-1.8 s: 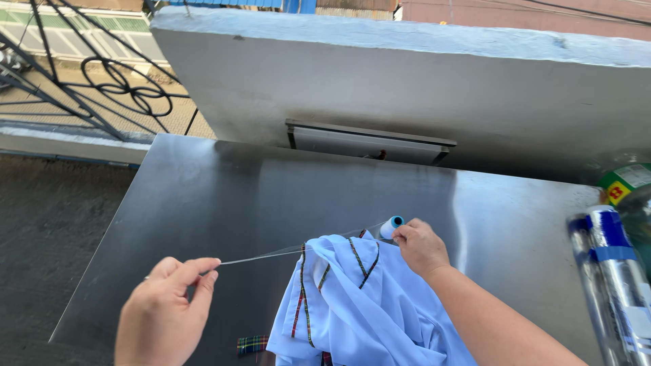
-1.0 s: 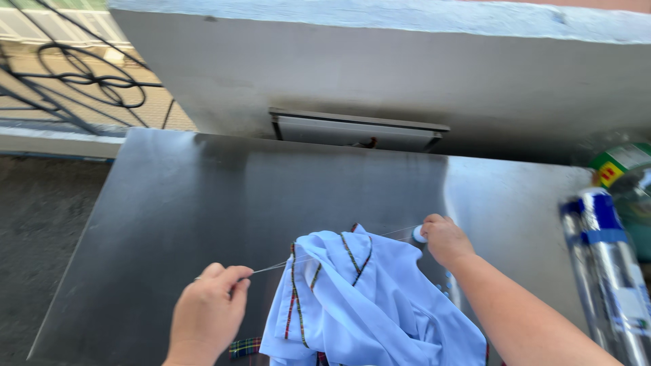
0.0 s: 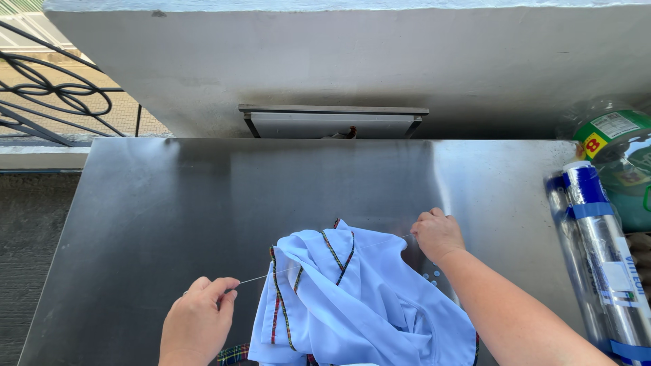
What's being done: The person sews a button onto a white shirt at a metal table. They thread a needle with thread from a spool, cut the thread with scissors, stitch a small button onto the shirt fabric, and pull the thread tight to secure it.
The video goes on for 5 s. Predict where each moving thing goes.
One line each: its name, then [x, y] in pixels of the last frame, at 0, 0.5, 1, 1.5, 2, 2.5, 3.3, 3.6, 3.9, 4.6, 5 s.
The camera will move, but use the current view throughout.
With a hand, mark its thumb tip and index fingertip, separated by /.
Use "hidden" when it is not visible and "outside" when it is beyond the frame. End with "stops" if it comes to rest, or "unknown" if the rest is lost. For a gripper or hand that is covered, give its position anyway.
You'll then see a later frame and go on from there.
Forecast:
white thread spool with teal core: hidden hidden [422, 247] [406, 278] [399, 311] [401, 324] [390, 355] [401, 351] [404, 350] [408, 338] [410, 327]
needle with white thread: [259, 278] [259, 248] [262, 263] hidden hidden hidden hidden hidden hidden hidden hidden
left hand: [230, 294]/[235, 288] [233, 259]/[234, 256] [249, 277]/[248, 276] [308, 263]/[316, 238] [392, 302]/[393, 303] [380, 302]/[380, 301] [383, 325]/[386, 323] [380, 349]/[384, 297] [389, 348]/[401, 314] [380, 338]/[378, 340] [376, 339]/[374, 336]
right hand: [417, 233]/[415, 236] [424, 234]/[418, 236] [427, 239]/[424, 240] [411, 271]/[410, 270] [402, 305]/[401, 302] [410, 308]/[404, 297] [393, 331]/[394, 335] [406, 339]/[406, 337] [407, 339]/[406, 337] [416, 358]/[414, 328] [425, 346]/[421, 319]

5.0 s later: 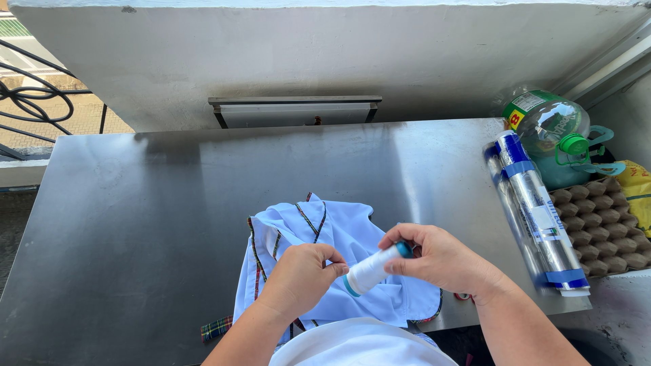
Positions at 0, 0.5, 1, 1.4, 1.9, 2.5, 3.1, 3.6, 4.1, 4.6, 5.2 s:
white thread spool with teal core: [375, 268] [393, 254] [386, 242] [388, 207] [384, 197] stops
red-handled scissors: [463, 295] [463, 295] [463, 295] [463, 295] [463, 295] [457, 283] [463, 299] [466, 304] [407, 303] [368, 240] [366, 240]
needle with white thread: hidden [352, 270] [346, 252] hidden hidden hidden hidden hidden hidden hidden hidden
left hand: [344, 271]/[343, 272] [343, 268]/[339, 269] [342, 268]/[337, 267] [357, 227]/[351, 230] [357, 212]/[355, 217] [348, 217]/[346, 224] [342, 218]/[339, 225] [343, 216]/[340, 225] stops
right hand: [386, 270]/[381, 252] [407, 261]/[394, 238] [402, 258]/[384, 236] [404, 225]/[387, 211] [398, 215]/[381, 209] [452, 277]/[456, 266] [450, 308]/[466, 303] [461, 319]/[477, 318] [406, 305]/[403, 310] [367, 250]/[369, 263] [364, 249]/[367, 260]

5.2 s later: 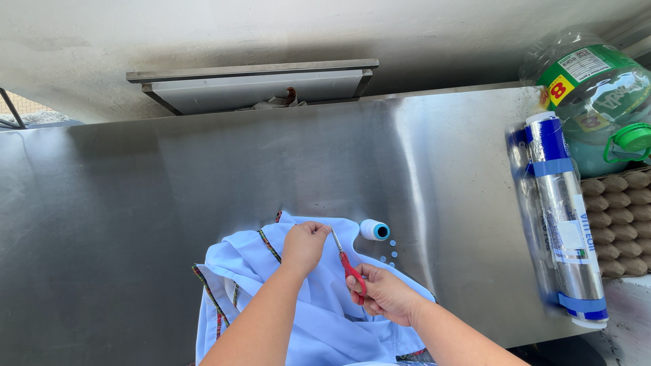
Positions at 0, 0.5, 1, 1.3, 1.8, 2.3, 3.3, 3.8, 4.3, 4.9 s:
red-handled scissors: [350, 269] [366, 298] [443, 260] outside stops
needle with white thread: hidden hidden hidden hidden [270, 295] [186, 238] [300, 339] [314, 344] [325, 350] [306, 358]
left hand: [328, 226]/[326, 234] [314, 226]/[318, 229] [299, 243]/[309, 249] [277, 268]/[293, 268] [248, 297]/[271, 297] [134, 297]/[167, 293] [285, 338]/[307, 329] [292, 351]/[315, 353] outside/[317, 360] [285, 357]/[298, 359]
right hand: [348, 275]/[352, 283] [379, 307]/[375, 293] [444, 264]/[455, 255] [311, 321]/[297, 281] [326, 343]/[304, 351] [377, 267]/[363, 272] outside/[284, 318] [332, 341]/[318, 340] [347, 351]/[339, 335] outside/[312, 355]

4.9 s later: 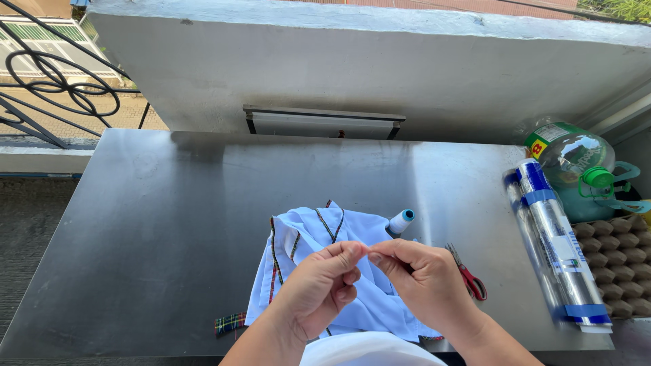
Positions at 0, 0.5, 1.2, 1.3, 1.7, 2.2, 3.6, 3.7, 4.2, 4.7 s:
needle with white thread: [367, 250] [359, 249] [383, 259] [387, 261] [384, 259] [378, 256] [365, 254] [365, 254] [367, 257] [371, 262]
left hand: [355, 245]/[361, 252] [345, 238]/[359, 242] [375, 260]/[381, 254] [379, 266]/[381, 258] [375, 272]/[375, 267] [355, 259]/[365, 266] [360, 251]/[356, 255] [360, 253]/[355, 257] [364, 258]/[352, 260] [372, 271]/[356, 272]
right hand: [375, 258]/[370, 252] [370, 262]/[363, 248] [393, 268]/[387, 267] [397, 267]/[391, 267] [398, 258]/[390, 253] [400, 254]/[390, 250] [379, 255]/[371, 259] stops

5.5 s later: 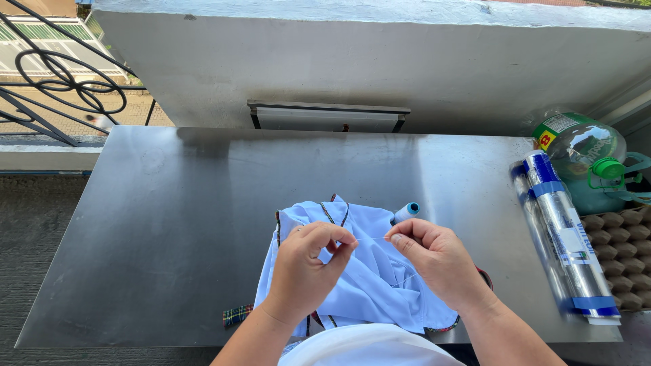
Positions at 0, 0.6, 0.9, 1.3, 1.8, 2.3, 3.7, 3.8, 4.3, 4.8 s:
needle with white thread: [371, 240] [352, 250] [333, 236] [329, 230] [333, 230] [352, 217] hidden hidden hidden hidden
left hand: [352, 247]/[349, 245] [326, 242]/[323, 242] [258, 220]/[256, 220] [209, 215]/[210, 217] [204, 212]/[204, 214] [199, 223]/[201, 227] [362, 327]/[369, 320] [368, 331]/[381, 322] [301, 307]/[306, 297] [305, 252]/[314, 247]
right hand: [394, 239]/[386, 243] [377, 257]/[369, 262] [407, 255]/[401, 260] [440, 248]/[436, 252] [463, 251]/[460, 256] [511, 219]/[505, 219] [448, 241]/[445, 237] [429, 241]/[427, 237] [414, 245]/[415, 243] [400, 259]/[397, 261]

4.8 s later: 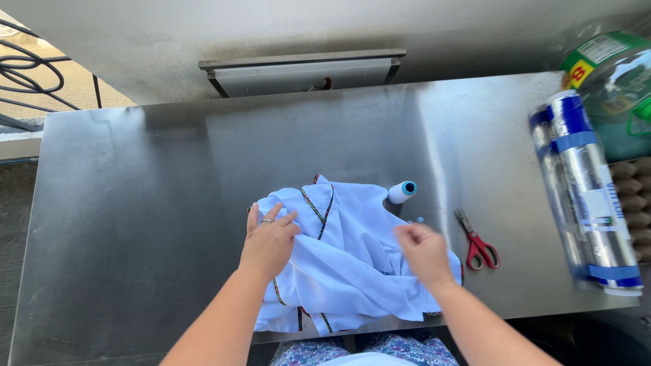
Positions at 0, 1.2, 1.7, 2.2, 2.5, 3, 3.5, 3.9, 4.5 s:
white shirt with plaid trim: [346, 257] [332, 286] [331, 291] [335, 288] [329, 288] [337, 282] [342, 282] [339, 282] [338, 286]
left hand: [289, 236]/[298, 229] [315, 265]/[327, 273] [336, 272]/[343, 280] [325, 309]/[324, 287] [275, 256]/[304, 225] [311, 290]/[328, 246] [275, 263]/[308, 241] [344, 289]/[356, 273] [366, 295]/[360, 265]
right hand: [396, 231]/[393, 232] [367, 270]/[356, 265] [356, 283]/[356, 279] [357, 278]/[360, 282] [374, 268]/[370, 269] [388, 276]/[384, 278] [399, 277]/[396, 278] [389, 278]/[388, 279] [390, 274]/[382, 263]

